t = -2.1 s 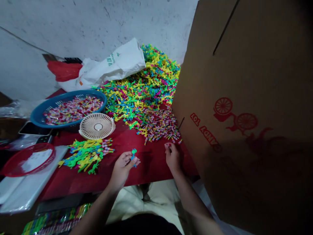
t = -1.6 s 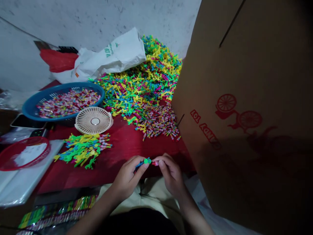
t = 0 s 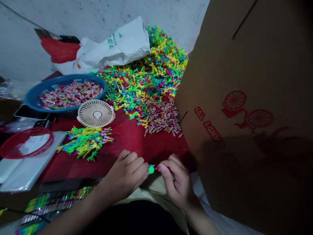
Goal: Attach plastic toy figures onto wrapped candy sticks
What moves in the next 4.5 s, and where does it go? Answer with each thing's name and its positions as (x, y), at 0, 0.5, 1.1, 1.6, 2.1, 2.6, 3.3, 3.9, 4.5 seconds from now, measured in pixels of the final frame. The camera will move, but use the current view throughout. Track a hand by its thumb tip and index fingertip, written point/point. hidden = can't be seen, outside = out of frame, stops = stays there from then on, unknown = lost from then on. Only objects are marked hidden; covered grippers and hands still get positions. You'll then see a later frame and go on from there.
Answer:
blue toy figure with green cap: (151, 169) (141, 156) hidden hidden hidden hidden hidden hidden hidden
wrapped candy stick: (158, 168) (153, 155) hidden hidden hidden hidden hidden hidden hidden
yellow toy figure with blue cap: hidden hidden hidden (144, 128) (137, 137) (133, 147) (139, 155) (138, 162) hidden
wrapped candy stick: hidden hidden hidden (177, 141) (178, 137) (156, 156) (162, 159) (159, 164) hidden
left hand: (148, 169)/(146, 172) (137, 157)/(133, 161) (99, 133)/(91, 126) (140, 134)/(141, 128) (137, 143)/(132, 145) (143, 148)/(141, 147) (152, 160)/(144, 156) (148, 164)/(142, 163) (93, 139)/(93, 137)
right hand: (162, 166)/(159, 173) (160, 156)/(155, 150) (174, 140)/(177, 135) (176, 139)/(175, 139) (179, 139)/(177, 137) (155, 154)/(157, 156) (162, 159)/(158, 157) (159, 162)/(155, 165) (161, 143)/(159, 143)

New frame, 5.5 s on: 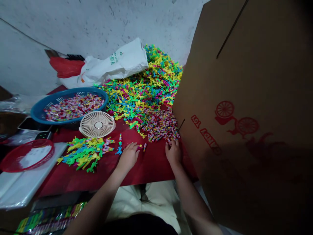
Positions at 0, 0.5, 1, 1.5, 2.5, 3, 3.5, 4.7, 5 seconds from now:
magenta toy figure: (127, 154) (122, 158) (144, 167) (144, 169) (145, 171) (125, 165) (109, 160) stops
wrapped candy stick: hidden (170, 143) (156, 162) (154, 166) (154, 169) (120, 143) hidden hidden hidden
green toy figure: hidden hidden hidden hidden hidden hidden hidden (136, 142) (139, 151)
wrapped candy stick: (145, 148) (145, 148) (145, 148) (145, 148) (145, 148) (145, 148) (151, 152) (154, 149) (155, 151)
left hand: (141, 151)/(141, 148) (125, 157)/(126, 156) (145, 168)/(146, 176) (143, 171)/(141, 181) (145, 173)/(144, 183) (118, 148)/(114, 146) (121, 145)/(122, 142) (140, 141)/(139, 137) (143, 150)/(143, 147)
right hand: (168, 143)/(168, 143) (166, 143)/(167, 145) (158, 162)/(151, 161) (157, 168)/(150, 167) (157, 171)/(151, 172) (148, 155)/(145, 148) (148, 152)/(148, 152) (154, 148)/(151, 149) (156, 149)/(153, 149)

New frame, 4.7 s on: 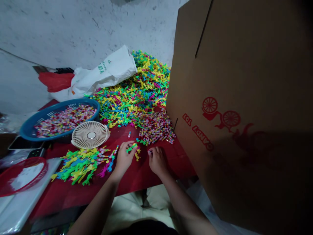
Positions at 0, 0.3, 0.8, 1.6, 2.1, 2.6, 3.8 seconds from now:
green toy figure: (131, 148) (134, 157) (138, 174) (141, 183) hidden hidden hidden
wrapped candy stick: (150, 153) (150, 155) (146, 171) (141, 182) hidden hidden hidden
wrapped candy stick: hidden hidden hidden hidden hidden (168, 141) (165, 157)
left hand: (135, 146)/(134, 143) (138, 156)/(139, 152) (142, 175)/(146, 169) (143, 183)/(148, 182) (103, 162)/(101, 157) (137, 156)/(139, 153) (136, 160)/(137, 158)
right hand: (150, 152)/(148, 153) (152, 153)/(149, 154) (150, 170)/(148, 174) (148, 179)/(149, 191) (168, 146)/(169, 138) (168, 143)/(168, 139) (164, 155)/(159, 159)

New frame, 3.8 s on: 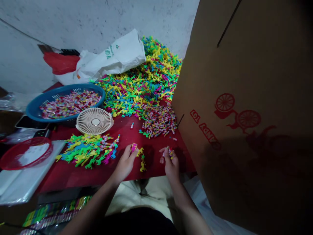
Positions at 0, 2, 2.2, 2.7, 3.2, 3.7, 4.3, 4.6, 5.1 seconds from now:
yellow toy figure with green cap: (143, 164) (143, 164) (143, 164) (141, 159) (148, 162) (148, 163) (149, 166) (149, 167) hidden
wrapped candy stick: (171, 154) (162, 153) (162, 152) (161, 156) (157, 160) (157, 161) (158, 165) (156, 165) hidden
wrapped candy stick: hidden hidden hidden hidden (168, 164) (168, 165) (167, 172) (163, 169) (165, 153)
left hand: (139, 150)/(139, 148) (110, 151)/(101, 152) (139, 163)/(137, 156) (142, 163)/(143, 162) (149, 166)/(150, 169) (146, 165)/(148, 170) (141, 168)/(146, 169) (144, 170)/(146, 169) (106, 152)/(100, 153)
right hand: (167, 148)/(161, 152) (159, 149)/(158, 149) (159, 149)/(158, 149) (157, 153)/(156, 153) (159, 158)/(154, 160) (159, 160)/(154, 162) (165, 172)/(154, 166) (160, 168)/(152, 167) (162, 150)/(159, 152)

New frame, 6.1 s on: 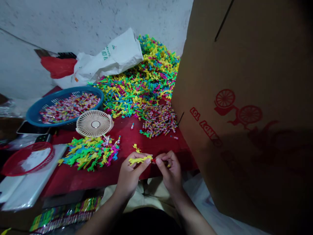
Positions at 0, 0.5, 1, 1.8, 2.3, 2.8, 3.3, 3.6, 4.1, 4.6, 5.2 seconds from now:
yellow toy figure: (140, 160) (141, 164) (142, 168) hidden hidden hidden hidden hidden hidden hidden hidden
wrapped candy stick: (161, 162) (163, 166) (164, 173) hidden hidden hidden hidden hidden hidden hidden hidden
yellow toy figure: (137, 148) (137, 148) (137, 148) (137, 148) (137, 148) (137, 148) (138, 157) (148, 176) (155, 176) (151, 180) (150, 184)
wrapped candy stick: hidden hidden hidden (168, 156) (168, 157) (167, 159) (167, 165) (166, 164) (169, 170) (167, 174) (162, 180)
left hand: (150, 160)/(144, 160) (153, 165)/(147, 166) (154, 170)/(148, 172) (108, 157)/(109, 153) (124, 149)/(121, 149) (127, 151)/(126, 149) (138, 161)/(140, 157) (148, 175)/(151, 179) (155, 177)/(159, 186) (155, 178)/(154, 193) (155, 184)/(155, 197)
right hand: (158, 159)/(163, 161) (161, 165)/(162, 167) (159, 173)/(162, 175) (170, 153)/(164, 156) (170, 154)/(164, 158) (168, 157)/(164, 159) (164, 160)/(164, 165) (160, 164)/(160, 163) (166, 170)/(165, 170) (165, 176)/(164, 175) (165, 181)/(163, 185)

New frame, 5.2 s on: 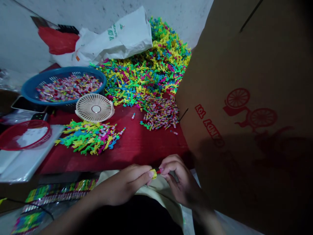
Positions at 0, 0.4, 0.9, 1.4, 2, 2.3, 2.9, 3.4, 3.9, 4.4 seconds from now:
green toy figure with blue cap: (145, 125) (145, 125) (145, 125) (146, 127) (141, 150) (142, 154) (150, 159) (153, 162) (152, 161) (149, 160)
wrapped candy stick: (175, 133) (175, 133) (175, 133) (173, 136) (155, 151) (166, 150) (172, 157) (177, 159) (175, 159) (167, 159)
left hand: (153, 174)/(151, 185) (153, 170)/(151, 181) (102, 134)/(95, 135) (139, 131)/(145, 128) (140, 150)/(141, 146) (146, 157)/(137, 154) (148, 163)/(150, 156) (151, 164)/(157, 158) (150, 162)/(156, 157) (146, 159)/(152, 157)
right hand: (163, 173)/(161, 176) (161, 170)/(161, 175) (172, 138)/(173, 131) (173, 135)/(172, 136) (157, 149)/(153, 147) (164, 151)/(160, 149) (170, 157)/(167, 157) (173, 159)/(171, 161) (172, 159)/(169, 161) (164, 160)/(162, 162)

